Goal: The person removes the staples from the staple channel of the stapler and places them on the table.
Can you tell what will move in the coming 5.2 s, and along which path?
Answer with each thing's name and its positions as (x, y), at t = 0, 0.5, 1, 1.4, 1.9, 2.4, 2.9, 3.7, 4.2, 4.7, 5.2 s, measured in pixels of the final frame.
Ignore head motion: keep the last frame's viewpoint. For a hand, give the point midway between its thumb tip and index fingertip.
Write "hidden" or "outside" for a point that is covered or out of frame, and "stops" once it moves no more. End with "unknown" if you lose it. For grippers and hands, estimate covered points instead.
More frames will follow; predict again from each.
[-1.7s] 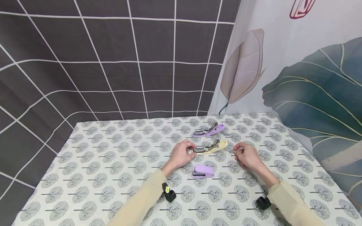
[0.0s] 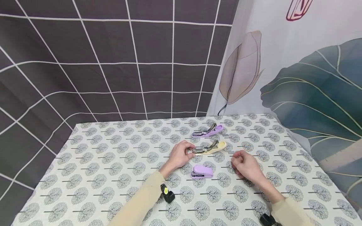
left hand: (198, 153) (193, 152) (190, 171) (197, 177) stops
right hand: (236, 159) (219, 169) (203, 171) (202, 170) (200, 171) (202, 170) (210, 169) (215, 169) (217, 169) (221, 170) (224, 171)

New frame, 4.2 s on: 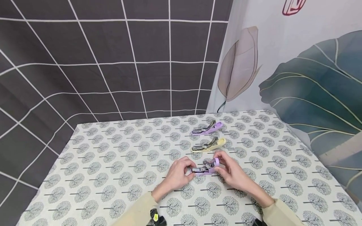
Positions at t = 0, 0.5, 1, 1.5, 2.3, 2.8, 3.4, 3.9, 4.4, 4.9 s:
right hand: (216, 166) (220, 167) (223, 168) (225, 168) (216, 164) (203, 172) stops

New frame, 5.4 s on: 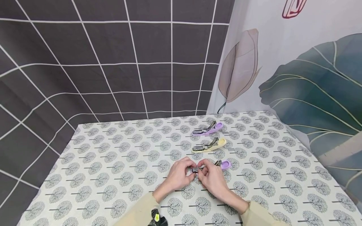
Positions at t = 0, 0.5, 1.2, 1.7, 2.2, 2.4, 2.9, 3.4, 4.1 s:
strip of staples: (200, 168) (200, 167) (202, 166) (204, 166) (208, 166) (210, 165) (212, 165) (214, 164) (225, 162)
right hand: (201, 171) (201, 171) (203, 170) (205, 170) (209, 169) (211, 169) (215, 169) (219, 167) (230, 165)

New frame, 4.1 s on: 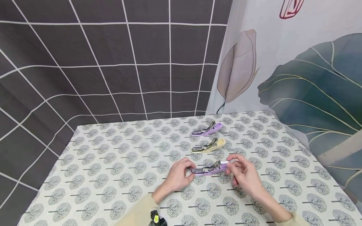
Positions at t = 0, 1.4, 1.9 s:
strip of staples: (225, 162) (239, 166) (239, 168)
right hand: (229, 165) (244, 167) (244, 170)

